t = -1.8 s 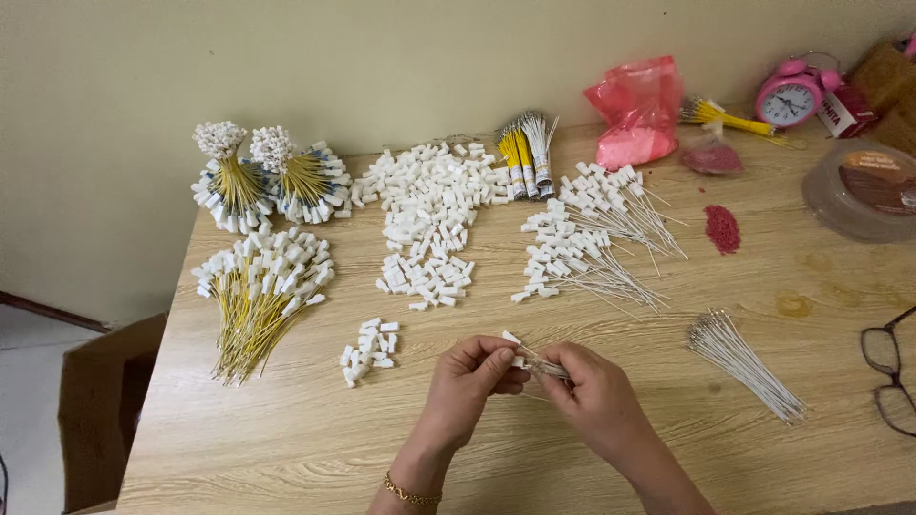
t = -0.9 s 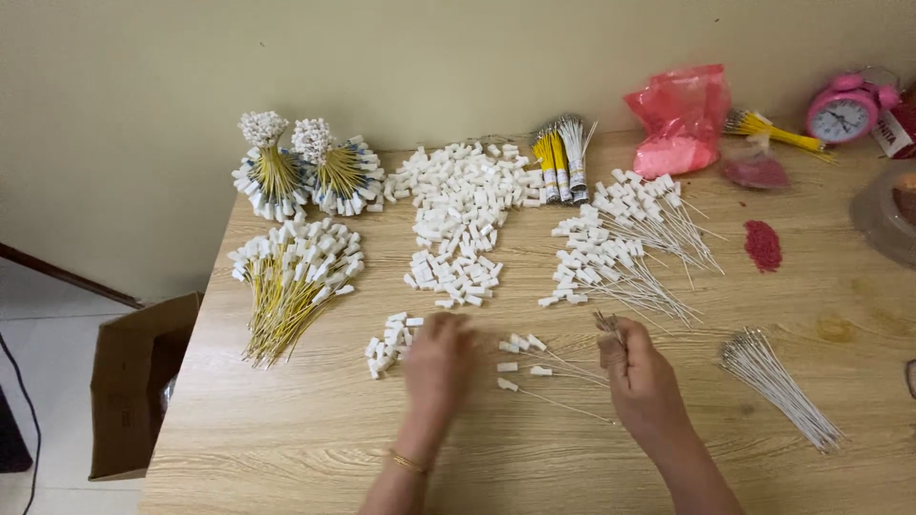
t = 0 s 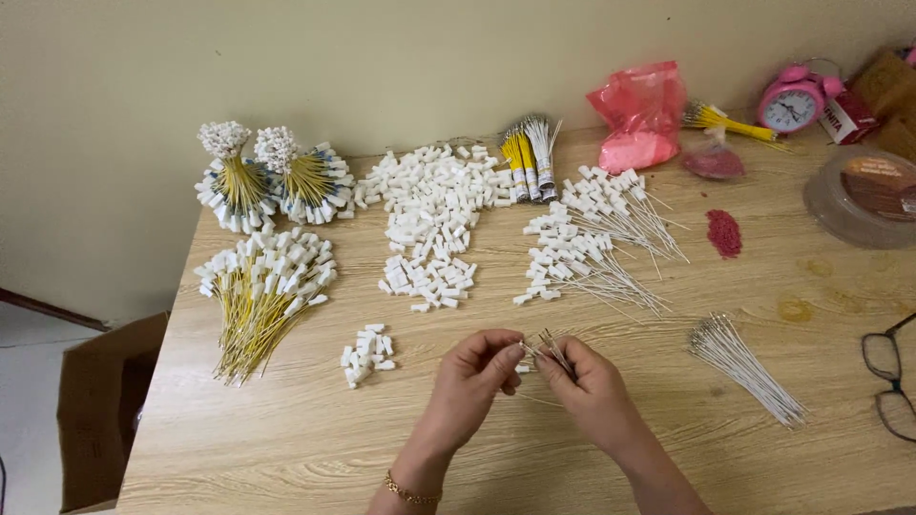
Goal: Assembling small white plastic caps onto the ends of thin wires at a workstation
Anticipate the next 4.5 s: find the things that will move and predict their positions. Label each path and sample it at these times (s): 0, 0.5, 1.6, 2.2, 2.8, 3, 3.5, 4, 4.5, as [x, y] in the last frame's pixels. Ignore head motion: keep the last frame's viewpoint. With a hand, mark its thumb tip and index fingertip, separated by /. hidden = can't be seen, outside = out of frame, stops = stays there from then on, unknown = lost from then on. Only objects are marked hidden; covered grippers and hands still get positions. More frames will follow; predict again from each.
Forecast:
bunch of thin white wires: [558, 358] [564, 361] [552, 367] [554, 364] [552, 352] [556, 346] [558, 358] [556, 353] [569, 340]
left hand: [518, 352]/[524, 342] [522, 355]/[526, 347] [500, 342]/[501, 334] [509, 347]/[513, 338] [447, 321]/[446, 306] [425, 302]/[425, 297] [464, 330]/[480, 314] [517, 348]/[520, 350] [525, 354]/[527, 357]
right hand: [540, 362]/[541, 369] [538, 363]/[542, 368] [536, 370]/[545, 367] [536, 368]/[541, 360] [550, 358]/[550, 369] [549, 349]/[545, 351] [540, 360]/[531, 364] [544, 358]/[538, 368] [561, 345]/[557, 368]

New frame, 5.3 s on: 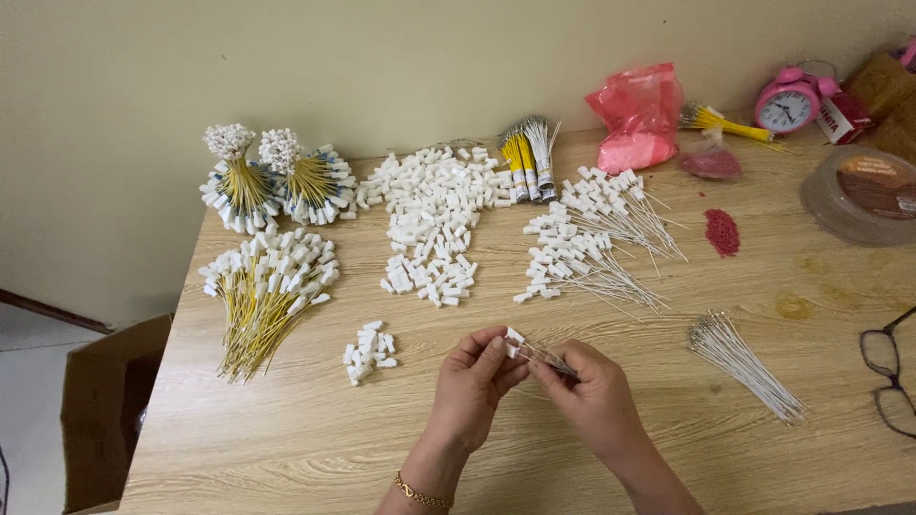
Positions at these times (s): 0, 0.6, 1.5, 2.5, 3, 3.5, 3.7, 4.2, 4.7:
bunch of thin white wires: [558, 366] [552, 365] [548, 349] [537, 350] [540, 355] [542, 357] stops
left hand: [502, 344]/[503, 334] [512, 350]/[509, 343] [486, 334]/[487, 324] [431, 339]/[420, 335] [433, 340]/[427, 337] [506, 360]/[519, 344] [520, 361]/[524, 364] stops
right hand: [535, 366]/[551, 380] [531, 369]/[538, 371] [542, 355]/[532, 353] [535, 357]/[538, 383] [530, 364]/[535, 380] [531, 367]/[535, 381] [535, 370]/[529, 372] [534, 363]/[536, 378] [532, 365]/[539, 375]

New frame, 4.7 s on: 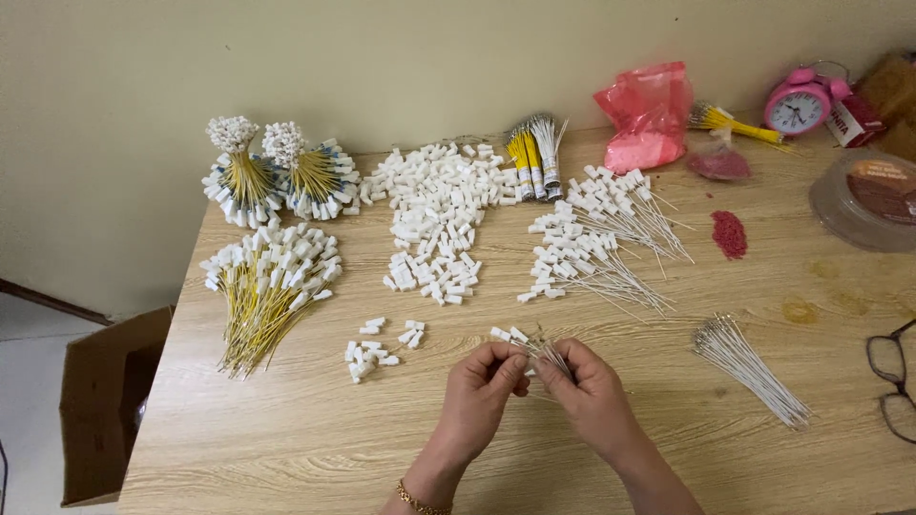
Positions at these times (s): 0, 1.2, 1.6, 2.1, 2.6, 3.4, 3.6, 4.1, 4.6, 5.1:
left hand: [524, 359]/[526, 363] [501, 344]/[498, 334] [512, 351]/[505, 340] [516, 352]/[509, 344] [514, 348]/[508, 341] [466, 332]/[466, 322] [422, 335]/[414, 330] [423, 350]/[424, 339] [417, 375]/[437, 336] [454, 354]/[460, 345]
right hand: [538, 365]/[544, 375] [540, 366]/[538, 377] [538, 365]/[552, 383] [540, 363]/[544, 374] [536, 361]/[546, 375] [542, 360]/[539, 373] [553, 351]/[544, 344] [540, 358]/[537, 374] [541, 363]/[535, 381] [534, 369]/[534, 388]

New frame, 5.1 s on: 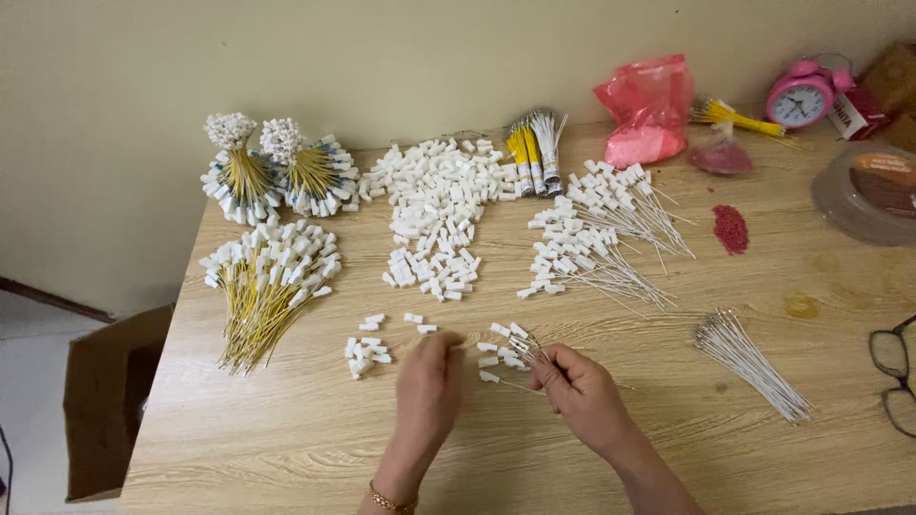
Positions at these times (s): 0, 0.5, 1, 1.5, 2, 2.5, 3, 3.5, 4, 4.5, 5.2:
bunch of thin white wires: [544, 356] [548, 357] [555, 348] [556, 359] [554, 357] [561, 359] [555, 363] [550, 360] [573, 329] [555, 347] [552, 360]
small white plastic cap: hidden [516, 359] [517, 355] [518, 352] [516, 357] [515, 358] [521, 366] [524, 361] [511, 369] [499, 376] [499, 376]
small white plastic cap: [426, 328] [426, 328] [426, 328] [426, 328] [426, 328] [426, 328] [426, 328] [426, 328] [426, 328] [462, 339] [519, 357]
left hand: [455, 349]/[461, 341] [516, 360]/[518, 362] [521, 360]/[522, 366] [514, 363]/[522, 339] [510, 360]/[516, 348] [509, 362]/[511, 351] [512, 365]/[519, 357] [519, 361]/[522, 356] [510, 360]/[515, 349] [425, 333]/[427, 325] [523, 361]/[524, 367]
right hand: [535, 364]/[535, 383] [540, 356]/[537, 377] [546, 354]/[551, 373] [534, 364]/[526, 360] [541, 361]/[538, 369] [542, 364]/[544, 370] [534, 368]/[542, 378] [536, 363]/[541, 373] [565, 326]/[551, 339] [549, 353]/[539, 349] [543, 367]/[539, 369]

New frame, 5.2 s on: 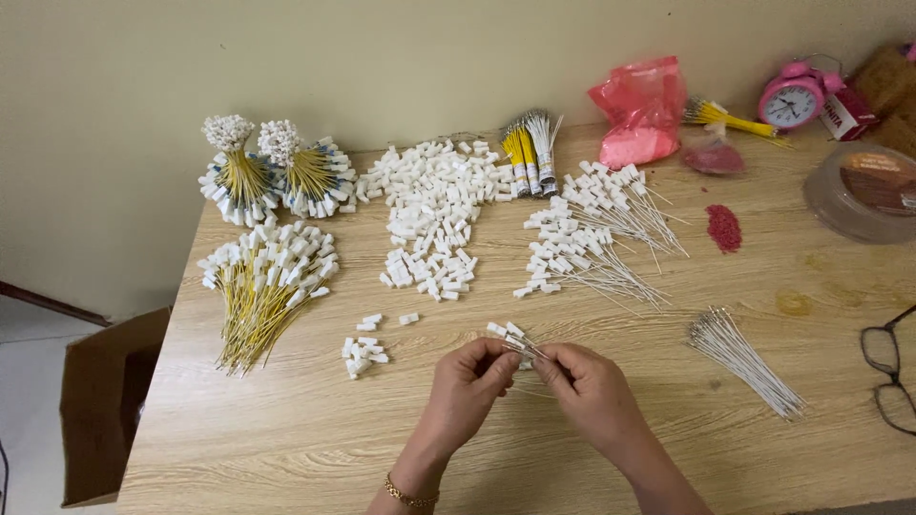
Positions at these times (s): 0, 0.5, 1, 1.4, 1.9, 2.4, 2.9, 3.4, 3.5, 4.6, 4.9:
bunch of thin white wires: [545, 356] [566, 363] [556, 369] [551, 371] [547, 368] [540, 372] [544, 374] [543, 338] [543, 335] [556, 374] [555, 376]
small white plastic cap: [512, 353] [510, 358] [508, 362] [504, 369] [503, 366] [504, 373] [516, 372] [499, 358] [499, 358] hidden hidden
small white plastic cap: [408, 319] [408, 319] [408, 319] [408, 319] [408, 319] [408, 319] [408, 319] hidden hidden [512, 369] [521, 373]
left hand: [516, 358]/[517, 364] [526, 362]/[527, 367] [500, 368]/[505, 356] [491, 369]/[503, 362] [491, 369]/[501, 360] [492, 369]/[504, 363] [504, 369]/[509, 364] [419, 319]/[411, 308] [409, 315]/[407, 314] [509, 367]/[509, 366] [517, 374]/[519, 375]
right hand: [536, 364]/[533, 366] [543, 365]/[533, 356] [538, 373]/[531, 371] [535, 379]/[536, 378] [534, 378]/[534, 373] [528, 383]/[525, 377] [531, 379]/[539, 386] [540, 346]/[531, 338] [543, 345]/[532, 332] [541, 380]/[541, 365] [534, 381]/[530, 368]

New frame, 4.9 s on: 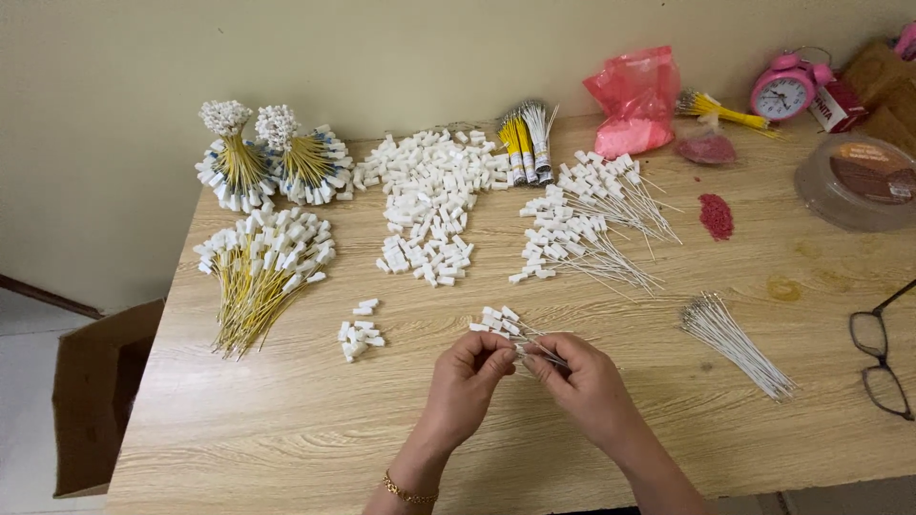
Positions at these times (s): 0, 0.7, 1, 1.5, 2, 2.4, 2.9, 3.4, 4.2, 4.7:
bunch of thin white wires: [550, 355] [552, 360] [557, 354] [553, 355] [551, 359] [553, 358] [553, 358] [547, 355] [557, 343] [548, 331]
left hand: [512, 353]/[513, 355] [518, 358]/[519, 359] [510, 356]/[506, 342] [501, 351]/[501, 341] [504, 353]/[505, 345] [500, 350]/[503, 345] [496, 349]/[500, 343] [503, 353]/[503, 346] [504, 341]/[503, 337] [372, 296]/[368, 300]
right hand: [529, 360]/[525, 348] [532, 364]/[532, 359] [540, 356]/[538, 354] [537, 357]/[539, 367] [531, 362]/[530, 363] [534, 360]/[538, 365] [534, 361]/[537, 361] [527, 361]/[528, 357] [551, 336]/[541, 335] [542, 339]/[538, 336]

